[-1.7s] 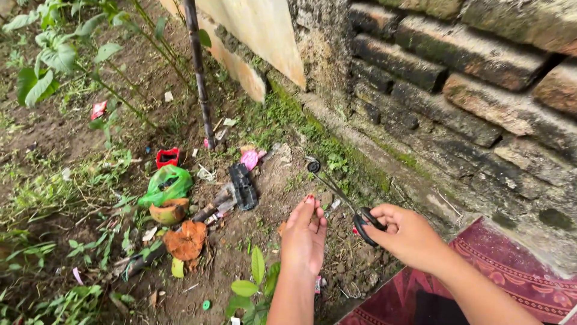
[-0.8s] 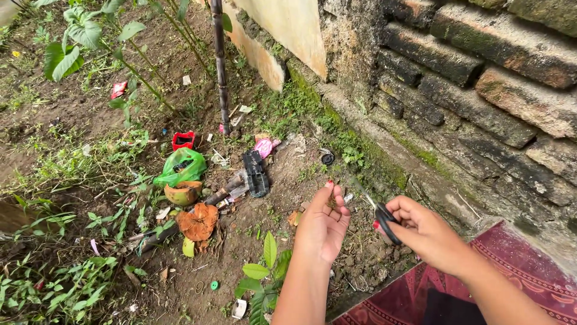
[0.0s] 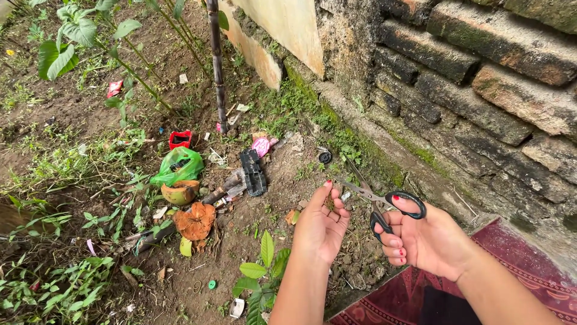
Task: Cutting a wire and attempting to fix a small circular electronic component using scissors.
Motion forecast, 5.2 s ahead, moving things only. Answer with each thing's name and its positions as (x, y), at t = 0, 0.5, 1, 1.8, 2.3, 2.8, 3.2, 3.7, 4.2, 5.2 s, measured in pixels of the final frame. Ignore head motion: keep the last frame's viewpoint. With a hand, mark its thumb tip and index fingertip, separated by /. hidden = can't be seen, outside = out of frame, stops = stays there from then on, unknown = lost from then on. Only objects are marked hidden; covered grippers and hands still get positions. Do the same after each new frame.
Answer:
black-handled scissors: (374, 200) (374, 200) (369, 199) (369, 197) (372, 195) (367, 199) (371, 200) (369, 201) (367, 204) (365, 217)
left hand: (326, 183)/(328, 189) (326, 184)/(328, 189) (336, 186)/(338, 192) (340, 185)/(338, 179) (339, 185)/(338, 179) (340, 185)/(341, 180) (333, 185)/(335, 176) (337, 185)/(340, 180) (344, 189)/(345, 184) (260, 179)/(262, 175)
right hand: (397, 198)/(382, 231) (398, 198)/(383, 231) (385, 211)/(376, 222) (385, 207)/(379, 219) (383, 207)/(380, 217) (379, 210)/(376, 221) (388, 211)/(374, 219) (380, 212)/(375, 222) (384, 213)/(371, 222) (372, 228)/(370, 234)

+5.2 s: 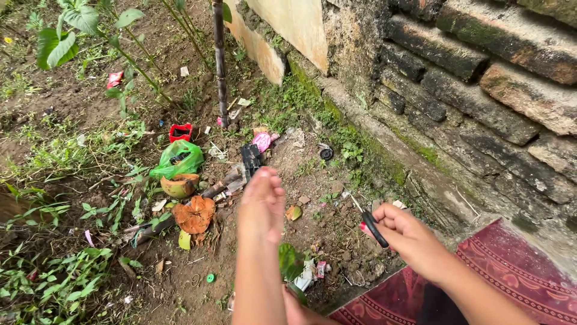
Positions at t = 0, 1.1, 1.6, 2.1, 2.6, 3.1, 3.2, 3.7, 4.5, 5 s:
black-handled scissors: (365, 215) (369, 205) (370, 205) (365, 205) (368, 204) (365, 204) (365, 202) (389, 183) (379, 189) (364, 208)
left hand: (262, 174)/(263, 169) (330, 182)/(332, 175) (322, 180)/(325, 174) (333, 182)/(331, 177) (323, 179)/(325, 171) (336, 183)/(333, 174) (335, 182)/(333, 174) (306, 182)/(312, 167) (323, 179)/(326, 176) (332, 180)/(328, 170)
right hand: (372, 226)/(370, 232) (384, 215)/(375, 225) (380, 220)/(375, 224) (379, 215)/(374, 225) (379, 214)/(374, 221) (376, 219)/(372, 223) (376, 219)/(373, 223) (403, 194)/(387, 206) (393, 200)/(375, 213) (375, 218)/(375, 228)

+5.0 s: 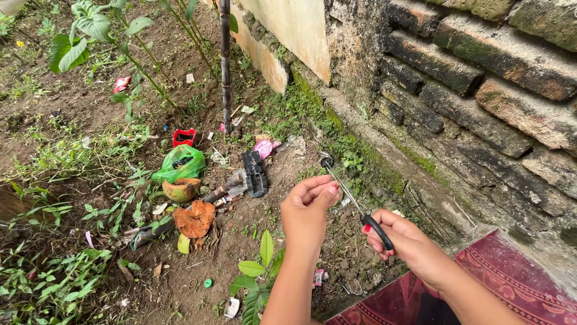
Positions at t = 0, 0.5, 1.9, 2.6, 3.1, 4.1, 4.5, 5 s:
black-handled scissors: (364, 216) (359, 218) (364, 217) (365, 213) (364, 213) (362, 214) (368, 207) (374, 208)
left hand: (333, 187)/(329, 177) (327, 187)/(323, 182) (327, 187)/(315, 178) (336, 193)/(323, 180) (333, 191)/(321, 181) (329, 187)/(325, 182) (356, 198)/(338, 177) (284, 180)/(285, 177)
right hand: (375, 226)/(375, 236) (368, 232)/(367, 234) (373, 232)/(370, 238) (378, 225)/(372, 232) (375, 227)/(372, 233) (380, 227)/(367, 235) (398, 212)/(371, 240) (401, 213)/(376, 241)

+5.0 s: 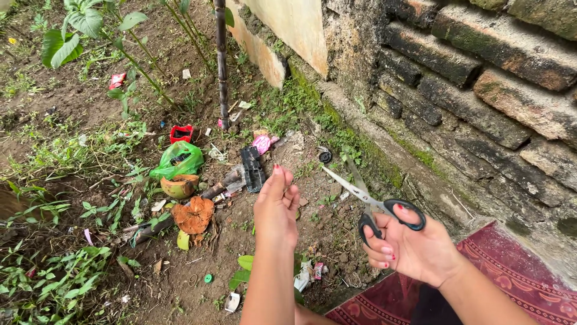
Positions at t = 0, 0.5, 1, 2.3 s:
black-handled scissors: (370, 201) (364, 205) (377, 193) (442, 156)
left hand: (279, 174)/(281, 172) (351, 185)/(345, 172) (343, 185)/(338, 175) (335, 186)/(328, 165)
right hand: (397, 205)/(372, 234) (374, 220)/(365, 219) (371, 218)/(388, 204) (444, 162)/(431, 177)

